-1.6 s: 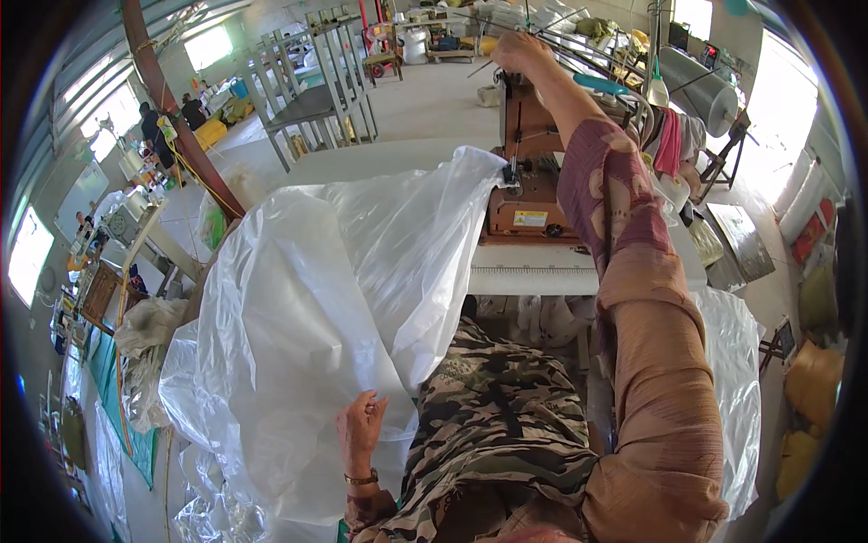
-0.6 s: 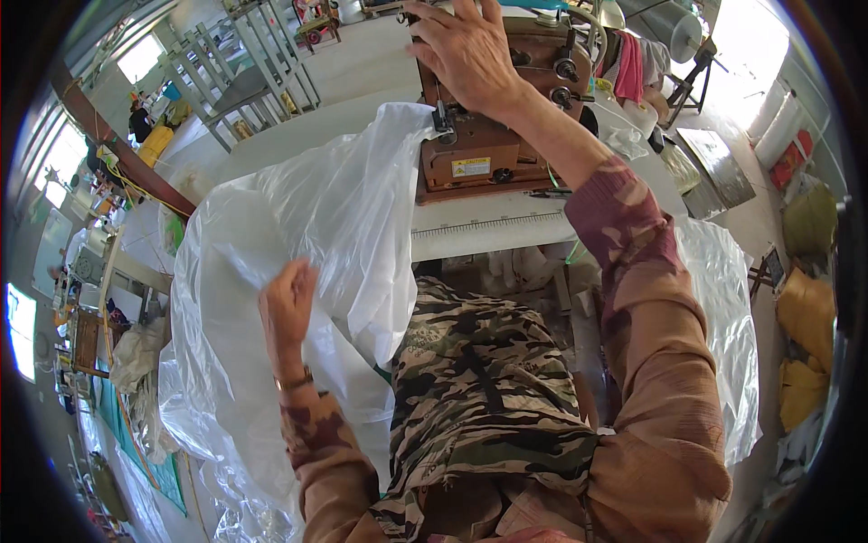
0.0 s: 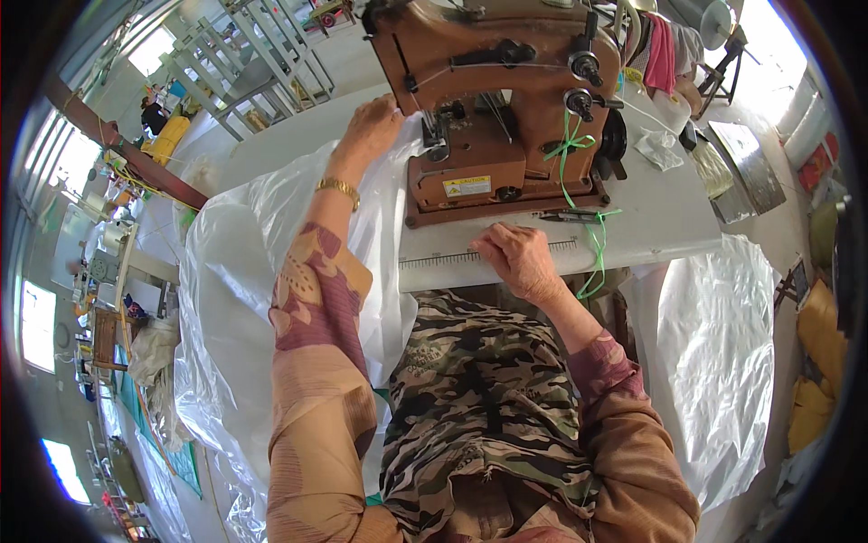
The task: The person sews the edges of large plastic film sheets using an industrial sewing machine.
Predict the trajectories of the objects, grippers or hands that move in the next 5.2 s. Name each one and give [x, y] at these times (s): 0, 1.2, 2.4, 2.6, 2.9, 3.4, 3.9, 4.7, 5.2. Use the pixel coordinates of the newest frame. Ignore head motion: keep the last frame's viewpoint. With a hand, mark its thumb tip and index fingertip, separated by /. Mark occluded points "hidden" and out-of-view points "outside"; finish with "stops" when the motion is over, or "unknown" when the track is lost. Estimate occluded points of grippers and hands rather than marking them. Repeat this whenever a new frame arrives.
large translucent white plastic sheet: [278, 278] [288, 345] [309, 350] [313, 355] [300, 375] [307, 339] [290, 357] [317, 368] [331, 366]
left hand: [406, 114]/[399, 110] [385, 364]/[360, 346] [473, 412]/[462, 413] [494, 414]/[485, 410] [351, 337]/[331, 315] [285, 376]/[271, 363] [166, 382]/[161, 374] [392, 380]/[387, 374] [318, 351]/[319, 360]
right hand: [476, 247]/[491, 245] [404, 333]/[408, 330] [460, 319]/[439, 313] [481, 330]/[472, 327] [503, 324]/[507, 312] [413, 354]/[410, 331] [353, 317]/[343, 307] [401, 392]/[393, 369] [421, 400]/[412, 400]

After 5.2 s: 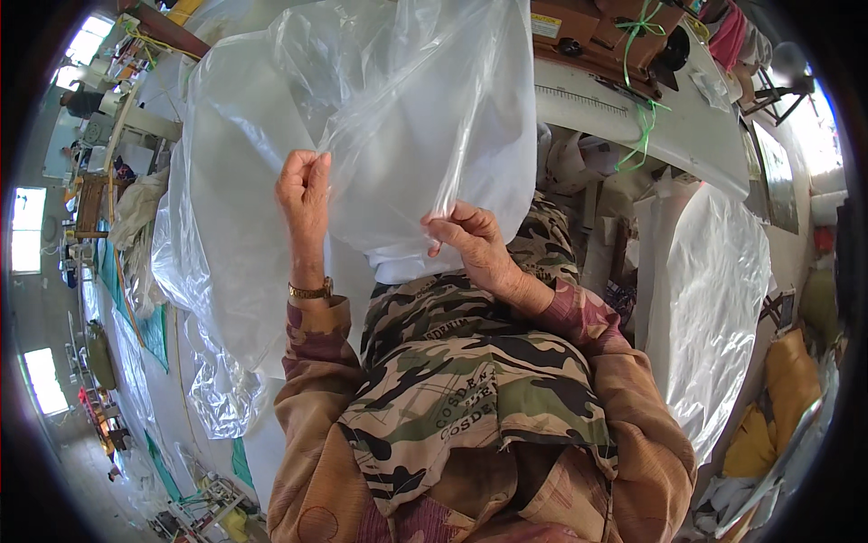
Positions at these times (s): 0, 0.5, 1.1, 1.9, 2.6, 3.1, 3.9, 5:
large translucent white plastic sheet: [346, 149] [348, 152] [347, 151] [338, 146] [320, 161] [306, 148] [297, 170] [309, 165]
left hand: [326, 156]/[323, 169] [449, 188]/[434, 159] [434, 164]/[435, 174] [480, 186]/[482, 172] [454, 178]/[445, 172] [431, 197]/[438, 180] [436, 192]/[436, 182] [463, 206]/[472, 163]
right hand: [434, 225]/[421, 225] [422, 239]/[425, 245] [422, 251]/[430, 245] [505, 201]/[513, 206] [467, 204]/[470, 185] [423, 169]/[410, 162] [512, 11]/[497, 8] [498, 16]/outside

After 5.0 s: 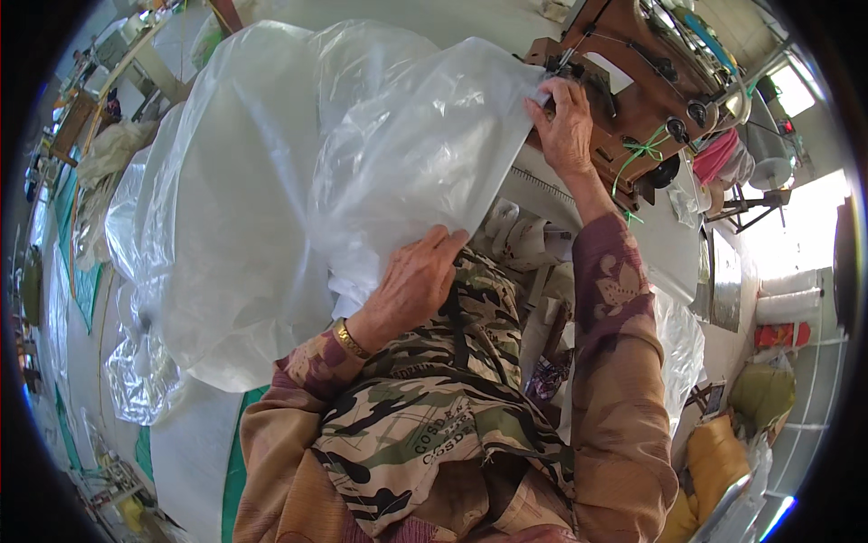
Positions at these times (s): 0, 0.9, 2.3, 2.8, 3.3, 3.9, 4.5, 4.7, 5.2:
large translucent white plastic sheet: [312, 183] [319, 165] [367, 123] [359, 116] [310, 161] [309, 192] [319, 192] [322, 188] [336, 199]
left hand: [446, 268]/[466, 232] [464, 268]/[480, 245] [482, 189]/[494, 176] [523, 134]/[527, 109] [360, 252]/[352, 240] [408, 344]/[411, 337] [399, 197]/[390, 192] [403, 212]/[400, 211] [447, 261]/[448, 261]
right hand: [528, 102]/[542, 88] [590, 10]/outside [521, 126]/[513, 149] [538, 119]/[523, 133] [517, 165]/[510, 171] [431, 261]/[428, 248] [429, 310]/[439, 281] [420, 297]/[437, 283] [448, 361]/[452, 349]

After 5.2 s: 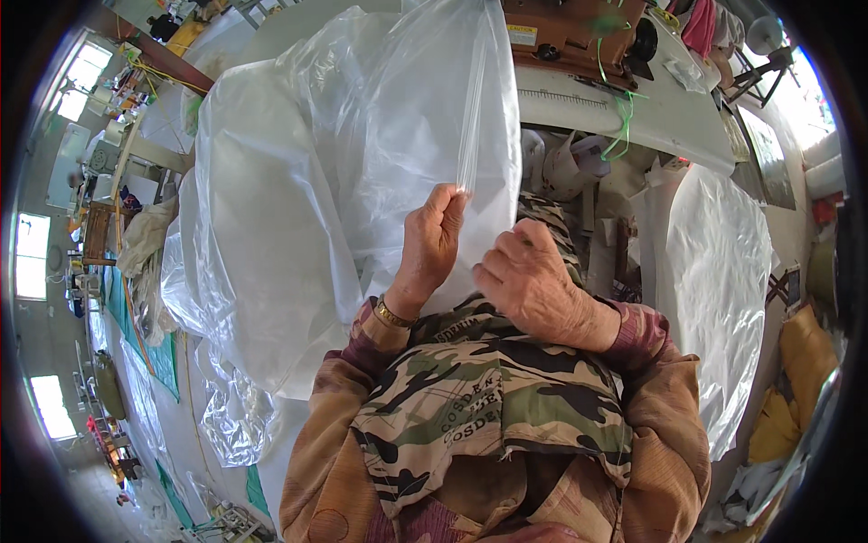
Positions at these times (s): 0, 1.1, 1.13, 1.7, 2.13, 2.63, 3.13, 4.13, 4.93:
large translucent white plastic sheet: [339, 176] [333, 190] [332, 184] [329, 175] [323, 186] [325, 184] [353, 138] [337, 124] [334, 167]
left hand: [461, 194]/[464, 195] [449, 215]/[454, 221] [440, 213]/[443, 217] [441, 223]/[444, 214] [452, 232]/[456, 207] [455, 244]/[458, 200] [481, 209]/[488, 192] [495, 99]/[475, 71] [454, 235]/[458, 232]
right hand: [495, 291]/[495, 278] [448, 291]/[455, 265] [458, 259]/[468, 230] [401, 219]/[397, 193] [476, 98]/[452, 123] [455, 90]/[445, 101] [476, 47]/[471, 67] [494, 34]/[474, 45] [487, 193]/[505, 176]

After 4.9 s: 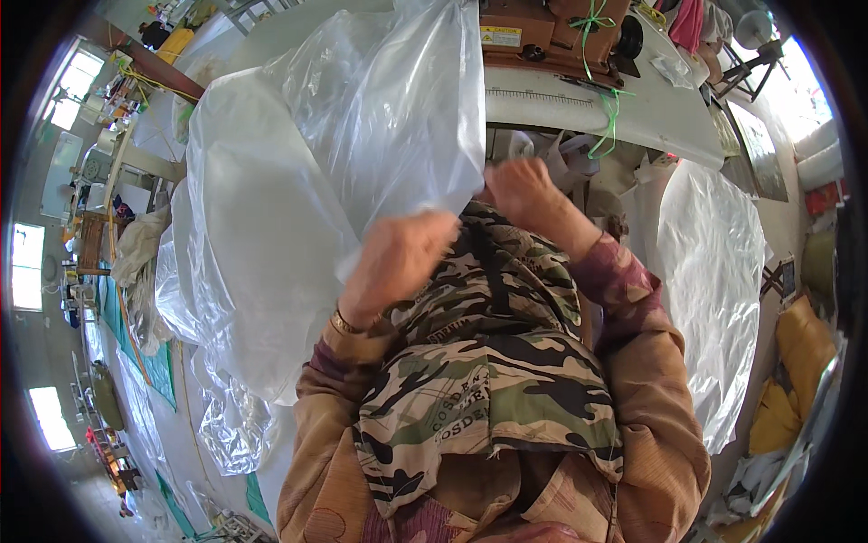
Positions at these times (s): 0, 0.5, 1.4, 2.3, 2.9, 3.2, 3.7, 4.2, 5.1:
large translucent white plastic sheet: [319, 176] [321, 181] [322, 179] [341, 187] [347, 185] [336, 185] [330, 187] [321, 169] [329, 152]
left hand: [439, 239]/[443, 235] [467, 300]/[476, 293] [421, 218]/[417, 222] [430, 220]/[427, 215] [454, 203]/[451, 206] [444, 211]/[441, 209] [442, 218]/[444, 220] [396, 221]/[393, 195] [454, 213]/[462, 201]
right hand: [471, 196]/[488, 177] [445, 205]/[455, 196] [446, 228]/[449, 204] [442, 233]/[449, 233] [484, 219]/[497, 203] [467, 243]/[471, 237] [446, 284]/[454, 277] [420, 189]/[426, 170] [450, 53]/[463, 69]

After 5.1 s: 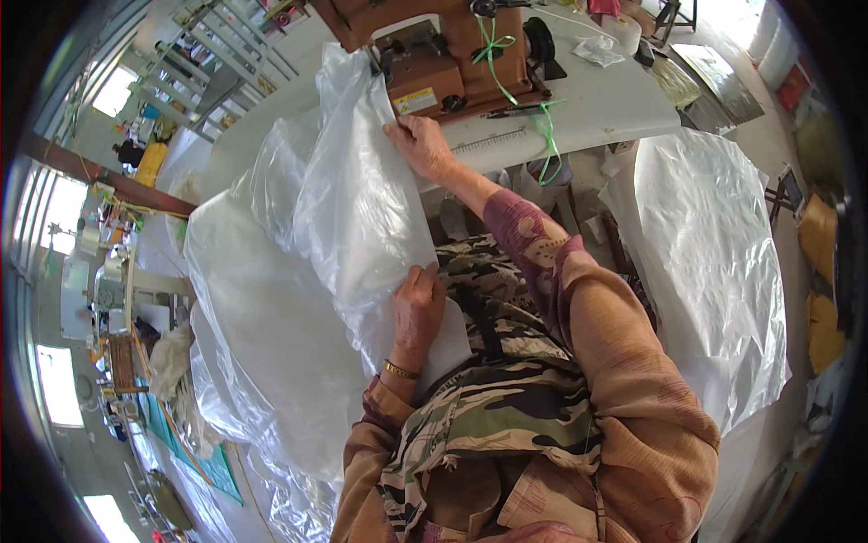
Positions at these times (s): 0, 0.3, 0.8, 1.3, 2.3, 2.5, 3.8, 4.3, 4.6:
large translucent white plastic sheet: [305, 258] [311, 240] [301, 224] [315, 251] [323, 287] [325, 286] [323, 296] stops
left hand: [434, 279]/[437, 266] [426, 226]/[428, 213] [393, 141]/[392, 136] [391, 245]/[365, 227] [378, 293]/[387, 301] [390, 290]/[381, 286] [443, 292]/[438, 291] [498, 339]/[489, 341] [495, 316]/[502, 299]
right hand: [383, 129]/[401, 138] [389, 119]/[402, 130] [390, 116]/[392, 129] [437, 177]/[437, 157] [396, 331]/[400, 327] [406, 336]/[413, 325] [448, 291]/[431, 292] [436, 285]/[435, 288] [428, 278]/[423, 295]

